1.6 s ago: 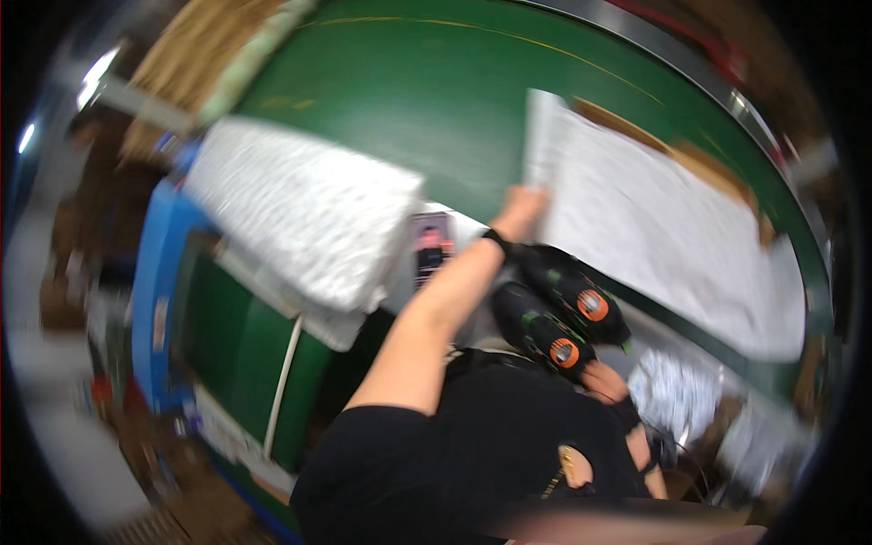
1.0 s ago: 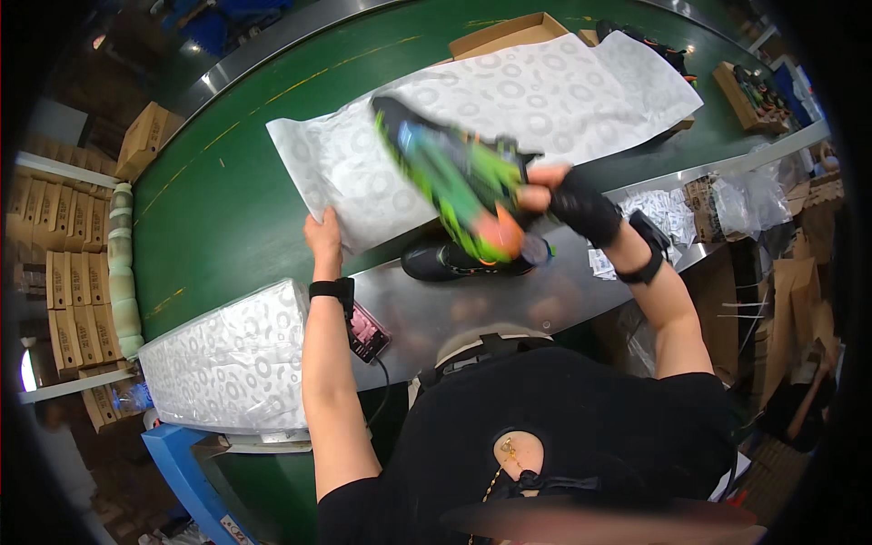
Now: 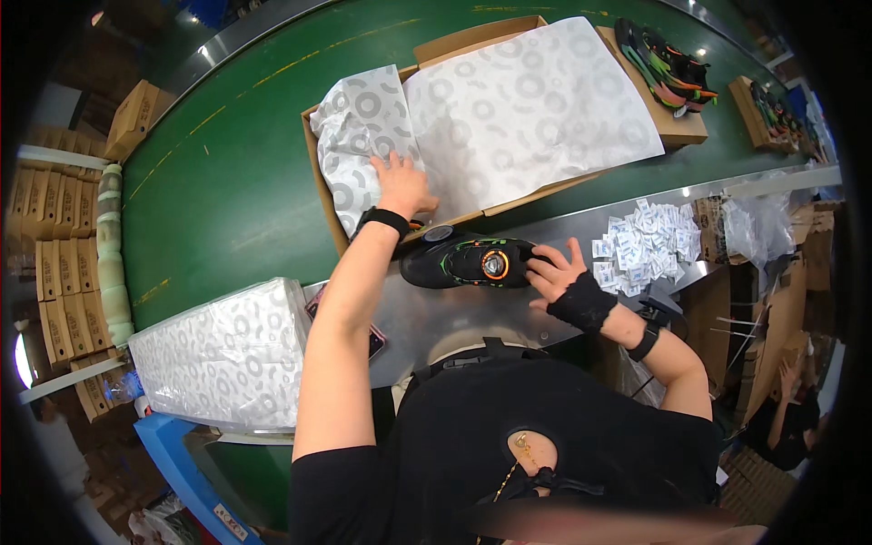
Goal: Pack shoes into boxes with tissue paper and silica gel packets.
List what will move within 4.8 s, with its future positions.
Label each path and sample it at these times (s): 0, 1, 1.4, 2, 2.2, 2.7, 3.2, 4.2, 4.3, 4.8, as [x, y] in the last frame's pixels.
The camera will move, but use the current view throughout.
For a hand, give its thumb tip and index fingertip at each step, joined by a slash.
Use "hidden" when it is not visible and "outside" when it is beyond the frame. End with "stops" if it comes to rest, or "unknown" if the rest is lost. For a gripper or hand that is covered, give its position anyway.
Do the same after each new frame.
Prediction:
black and green sneaker: [471, 263] [380, 158] [415, 146] hidden hidden hidden hidden hidden hidden hidden
patterned white tissue sheet: [490, 123] [485, 105] [485, 105] hidden hidden hidden hidden hidden hidden hidden
brown cardboard shoe box: [470, 143] [470, 143] [438, 137] [388, 160] [392, 157] [294, 225] [257, 471] [267, 531] hidden hidden
brown cardboard shoe box: [661, 109] [661, 109] [661, 109] [661, 109] [661, 109] [661, 109] [623, 94] [536, 247] stops
black and green sneaker: [654, 68] [654, 68] [654, 68] [654, 68] [654, 68] [654, 68] [654, 68] [654, 68] [467, 113] [468, 253]
black and green sneaker: [685, 74] [685, 74] [685, 74] [685, 74] [685, 74] [685, 74] [685, 74] [685, 74] [523, 90] [501, 191]
left hand: [438, 199]/[415, 186] [369, 165]/[378, 160] [409, 145]/[414, 165] [355, 197]/[361, 209] [357, 194]/[363, 199] [244, 301]/[258, 275] [256, 455]/[269, 437] [408, 319]/[407, 314] [406, 323]/[405, 318] [366, 324]/[371, 320]
right hand: [534, 292]/[539, 274] [524, 226]/[513, 211] [500, 187]/[502, 185] [496, 193]/[467, 174] [502, 192]/[474, 173] [559, 149]/[562, 115] [637, 109]/[635, 120] [518, 181]/[528, 139] [492, 165]/[502, 120] [557, 293]/[567, 275]

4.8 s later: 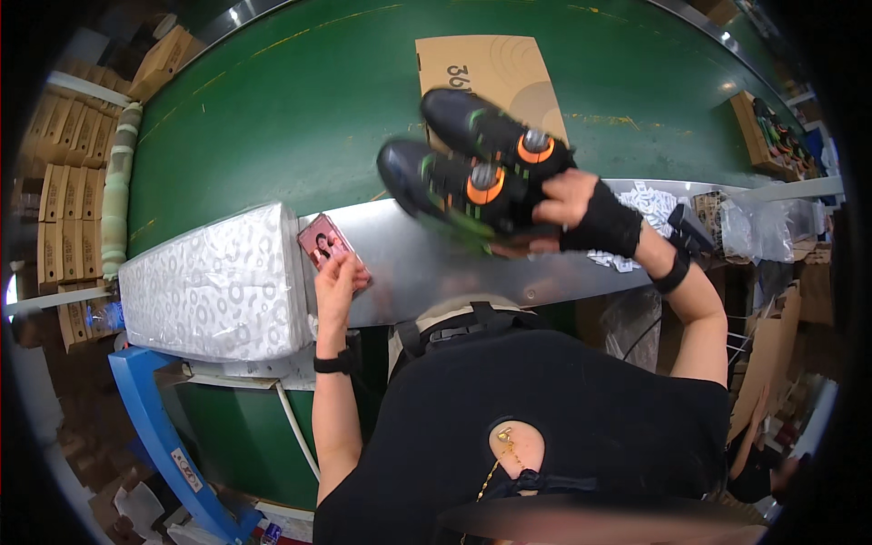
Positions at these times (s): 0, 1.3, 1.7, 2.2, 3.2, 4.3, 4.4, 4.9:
brown cardboard shoe box: [490, 95] [488, 104] [431, 107] stops
black and green sneaker: [461, 191] [468, 277] [468, 277] [468, 277] [468, 277] [468, 277] [468, 277] [462, 267]
black and green sneaker: [497, 136] [485, 226] stops
patterned white tissue sheet: hidden hidden hidden [222, 285] [360, 110] [492, 105] [479, 109] [494, 100]
small white silica gel packet: hidden hidden [590, 226] [493, 130] hidden hidden hidden hidden
left hand: [352, 258]/[357, 257] [404, 158]/[397, 160] [308, 216]/[308, 208] [266, 296]/[237, 296] [297, 78]/[296, 68] [379, 150]/[364, 127] [345, 139]/[315, 129] [368, 138]/[375, 139]
right hand: [545, 237]/[556, 218] [629, 144]/[624, 139] [590, 224]/[591, 218] [512, 132]/[514, 108] [351, 137]/[337, 86] [706, 158]/[696, 161] [696, 174]/[691, 174] [518, 281]/[525, 280]

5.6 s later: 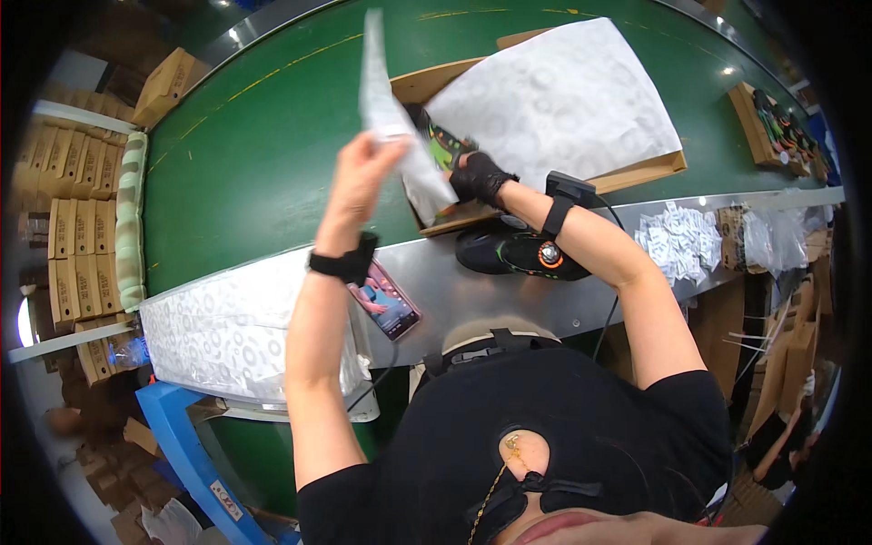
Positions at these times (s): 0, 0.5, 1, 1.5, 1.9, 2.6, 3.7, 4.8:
brown cardboard shoe box: [531, 143] [531, 143] [531, 143] [531, 143] [531, 143] [435, 130] [451, 155] [293, 484]
black and green sneaker: [523, 253] [526, 253] [536, 259] [442, 233] [396, 149] hidden hidden hidden
patterned white tissue sheet: [531, 109] [504, 129] [481, 151] [481, 151] [481, 151] [481, 151] hidden hidden
left hand: [403, 146]/[404, 136] [473, 186]/[459, 156] [523, 299]/[502, 240] [445, 290]/[425, 244] [386, 139]/[396, 134] [329, 151]/[360, 156] [425, 172]/[440, 170] [356, 362]/[350, 352]
right hand: [440, 174]/[448, 171] [573, 246]/[582, 240] [566, 278]/[566, 269] [571, 197]/[564, 180] [549, 258]/[543, 241] [507, 157]/[497, 131] [544, 173]/[510, 152] [560, 206]/[564, 195]

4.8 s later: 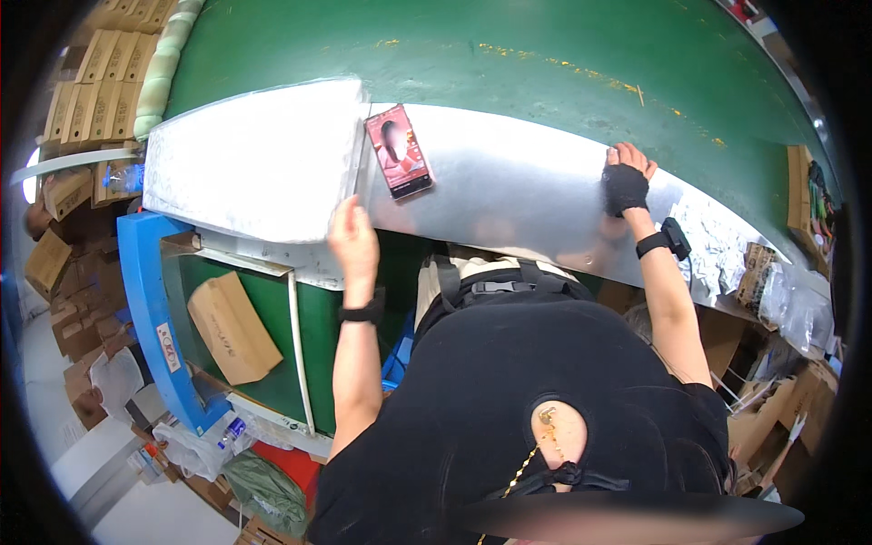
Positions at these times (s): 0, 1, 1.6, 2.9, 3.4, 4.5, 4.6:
left hand: [352, 214]/[350, 202] [375, 206]/[364, 184] [378, 207]/[369, 187] [312, 159]/[275, 151] [312, 160]/[275, 151] unknown
right hand: [612, 153]/[619, 147] [616, 154]/[621, 150] [619, 157]/[633, 148] [611, 197]/[627, 184] stops

